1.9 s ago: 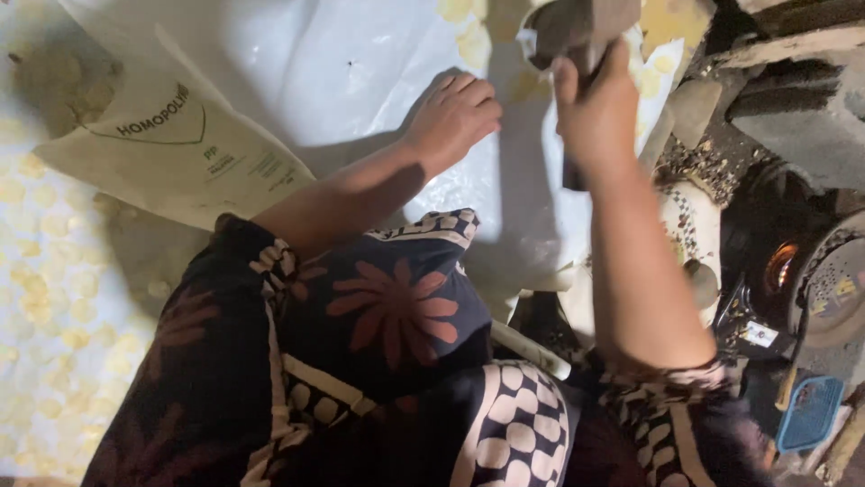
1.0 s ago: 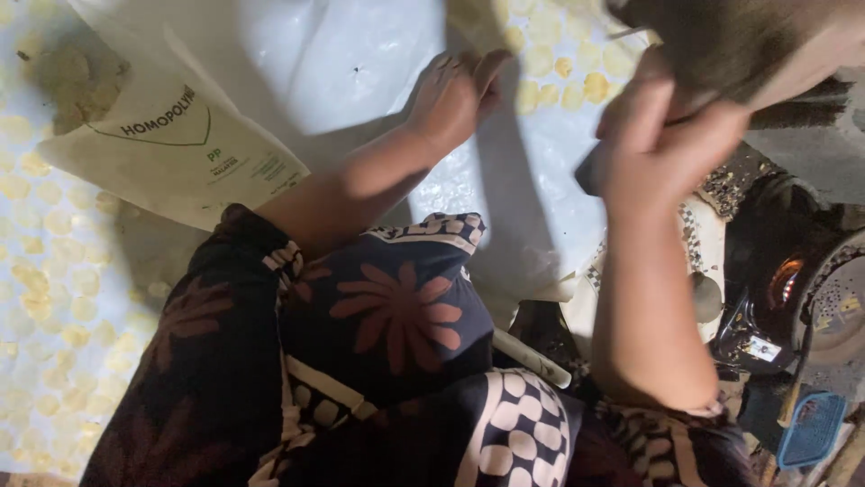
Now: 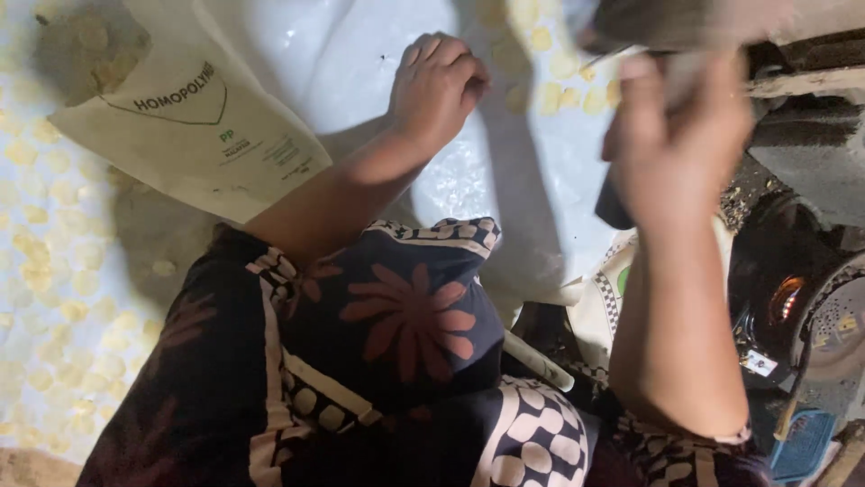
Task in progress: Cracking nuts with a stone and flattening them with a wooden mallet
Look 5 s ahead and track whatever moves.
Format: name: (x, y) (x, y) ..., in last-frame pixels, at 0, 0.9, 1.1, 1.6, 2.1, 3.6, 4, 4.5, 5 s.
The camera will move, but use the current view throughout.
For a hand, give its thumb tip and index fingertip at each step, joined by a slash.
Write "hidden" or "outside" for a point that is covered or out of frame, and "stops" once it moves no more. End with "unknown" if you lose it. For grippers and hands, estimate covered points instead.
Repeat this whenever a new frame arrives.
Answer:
wooden mallet: (662, 61) (513, 90) (608, 43) (501, 66) (654, 70) (472, 43) (481, 59) (447, 107) (452, 97)
left hand: (487, 88)/(480, 82) (446, 78)/(440, 72) (460, 57)/(458, 52) (432, 87)/(437, 71) (454, 88)/(462, 41) (388, 105)/(395, 94) (411, 105)/(411, 70) (370, 98)/(378, 44) (373, 80)/(379, 42)
right hand: (636, 56)/(664, 70) (499, 106)/(528, 98) (577, 37)/(585, 41) (486, 83)/(516, 77) (612, 73)/(631, 104) (457, 61)/(481, 64) (465, 75)/(484, 81) (442, 128)/(464, 131) (445, 121)/(472, 110)

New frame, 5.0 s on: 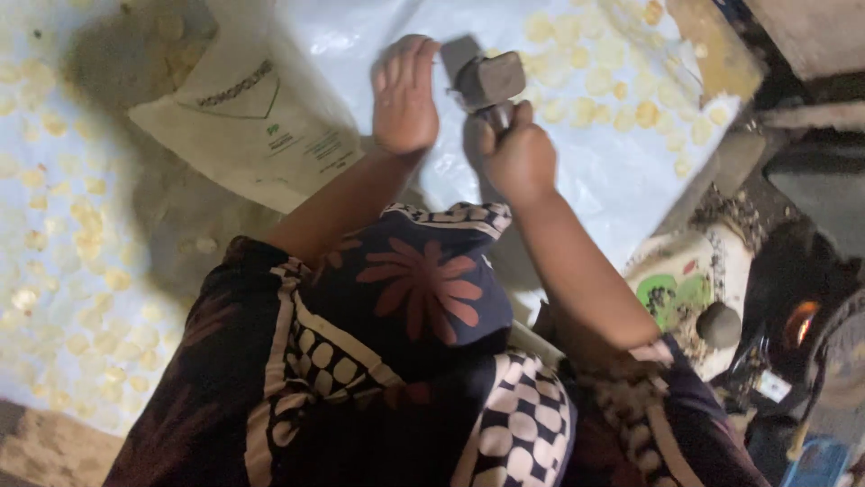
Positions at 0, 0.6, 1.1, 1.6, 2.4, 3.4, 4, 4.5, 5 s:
wooden mallet: (495, 101) (583, 243) (584, 218) (577, 211) stops
slotted ladle with wooden handle: (818, 389) (818, 389) (818, 389) (822, 401) (836, 429) (850, 443) (818, 430) (816, 433) (813, 435)
left hand: (424, 82)/(433, 48) (600, 138)/(617, 83) (585, 130)/(623, 76) (526, 270)/(534, 247) (634, 343)/(632, 289) (644, 350)/(642, 294) (636, 343)/(634, 288) (635, 348)/(631, 294) (698, 307)/(714, 308)
right hand: (490, 121)/(515, 113) (580, 255)/(608, 249) (600, 235)/(613, 228) (805, 415)/(813, 425) (822, 439)/(839, 428) (845, 442)/(857, 432) (810, 430)/(816, 430) unknown

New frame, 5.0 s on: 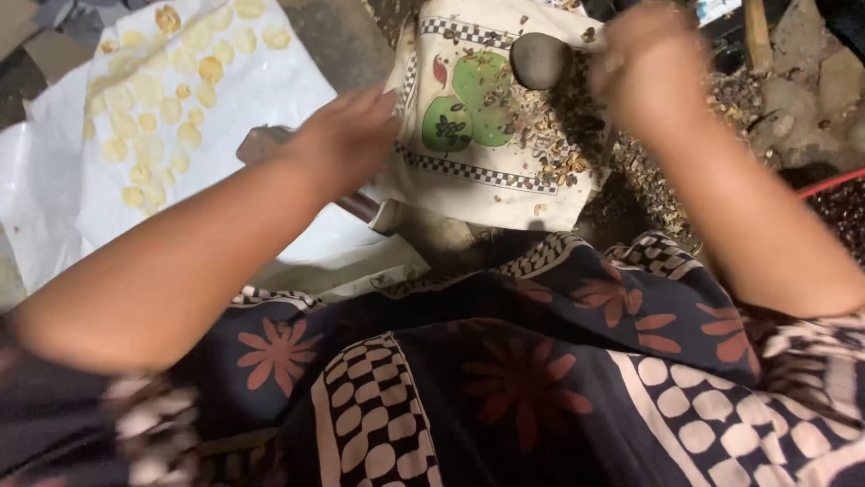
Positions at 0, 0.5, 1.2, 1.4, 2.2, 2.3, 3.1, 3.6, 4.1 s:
round grey stone: (541, 61) (543, 65) (511, 103) (517, 102) (505, 102) (521, 82) (517, 87) (522, 88) (512, 92)
left hand: (371, 147)/(395, 123) (474, 135)/(475, 128) (471, 117)/(470, 99) (473, 116)/(473, 91) (466, 109)/(473, 96) (471, 111)/(475, 93) (473, 105)/(474, 84) (474, 100)/(474, 91) (488, 108)/(481, 92)
right hand: (586, 100)/(574, 113) (533, 105)/(532, 69) (495, 109)/(498, 78) (511, 110)/(509, 79) (500, 102)/(495, 77) (509, 95)/(507, 67) (503, 92)/(510, 65) (506, 101)/(515, 71) (499, 103)/(505, 73)

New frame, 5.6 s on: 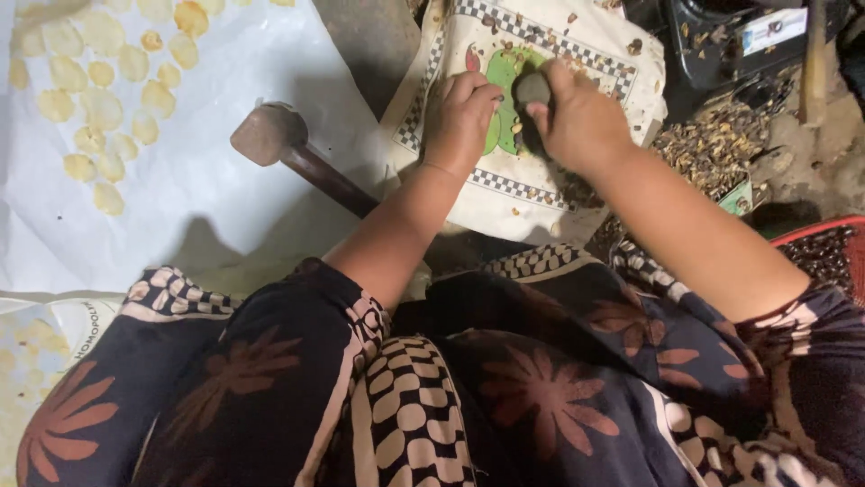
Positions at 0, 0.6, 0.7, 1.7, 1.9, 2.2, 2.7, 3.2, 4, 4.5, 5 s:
round grey stone: (534, 91) (525, 99) (542, 88) (531, 88) (520, 104) (497, 94) (517, 81) (609, 101) (620, 105) stops
left hand: (492, 103)/(501, 94) (483, 101)/(499, 84) (485, 103)/(493, 82) (479, 97)/(495, 74) (494, 100)/(496, 55) (472, 109)/(469, 61) (497, 115)/(490, 65) (502, 120)/(515, 104) (498, 125)/(502, 128) (500, 125)/(499, 127) (489, 127)/(511, 121)
right hand: (534, 107)/(541, 81) (529, 120)/(526, 83) (540, 110)/(545, 76) (532, 103)/(541, 81) (521, 124)/(524, 95) (494, 105)/(506, 70) (512, 93)/(526, 73) (604, 132)/(615, 77) (553, 134)/(548, 123) (557, 146)/(550, 139) (544, 136)/(544, 143)

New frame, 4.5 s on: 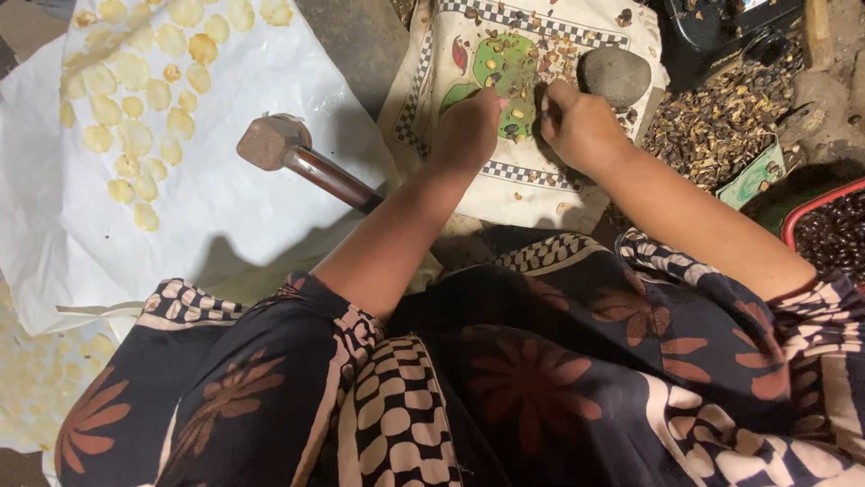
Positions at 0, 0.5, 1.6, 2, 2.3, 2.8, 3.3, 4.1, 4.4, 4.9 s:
wooden mallet: (304, 161) (304, 161) (304, 161) (304, 161) (304, 161) (304, 161) (304, 161) (304, 161) (299, 153) outside
left hand: (495, 111)/(495, 114) (485, 115)/(507, 107) (486, 66)/(477, 109) (493, 81)/(491, 82) (482, 93)/(497, 105) (488, 83)/(491, 91) (491, 70)/(524, 81) unknown
right hand: (551, 123)/(544, 117) (535, 115)/(537, 122) (524, 107)/(517, 111) (524, 142)/(520, 134) (537, 101)/(529, 103) (513, 67)/(509, 59) (530, 82)/(520, 88) (303, 187)/(330, 145) (291, 165)/(318, 150) outside/(242, 17)

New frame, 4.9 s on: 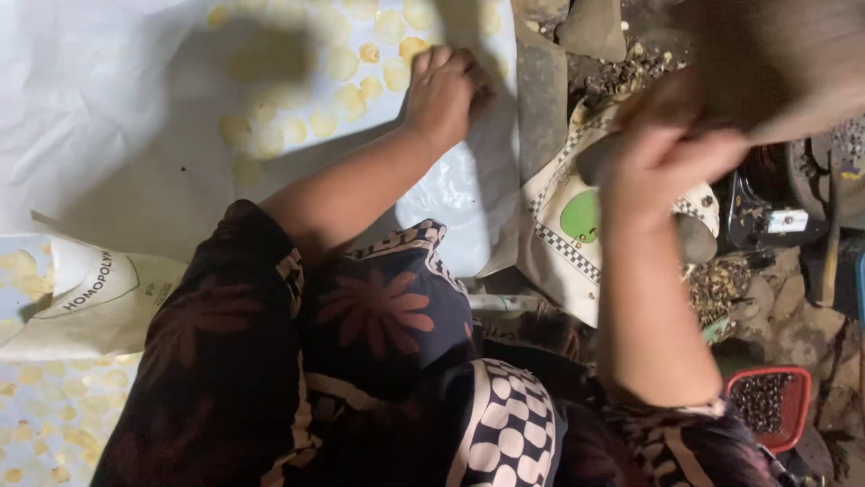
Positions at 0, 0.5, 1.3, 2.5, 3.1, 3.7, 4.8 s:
wooden mallet: (723, 88) (554, 96) (496, 92) (465, 95) (441, 113) (438, 90) (406, 113)
left hand: (483, 96)/(480, 92) (446, 104)/(456, 93) (423, 99)/(427, 87) (391, 110)/(403, 96) (382, 132)/(374, 109) (378, 122)/(370, 121) (337, 146)/(348, 129)
right hand: (657, 97)/(655, 122) (527, 103)/(551, 90) (486, 108)/(512, 99) (456, 107)/(480, 100) (434, 125)/(466, 115) (427, 97)/(451, 101) (398, 126)/(423, 103)

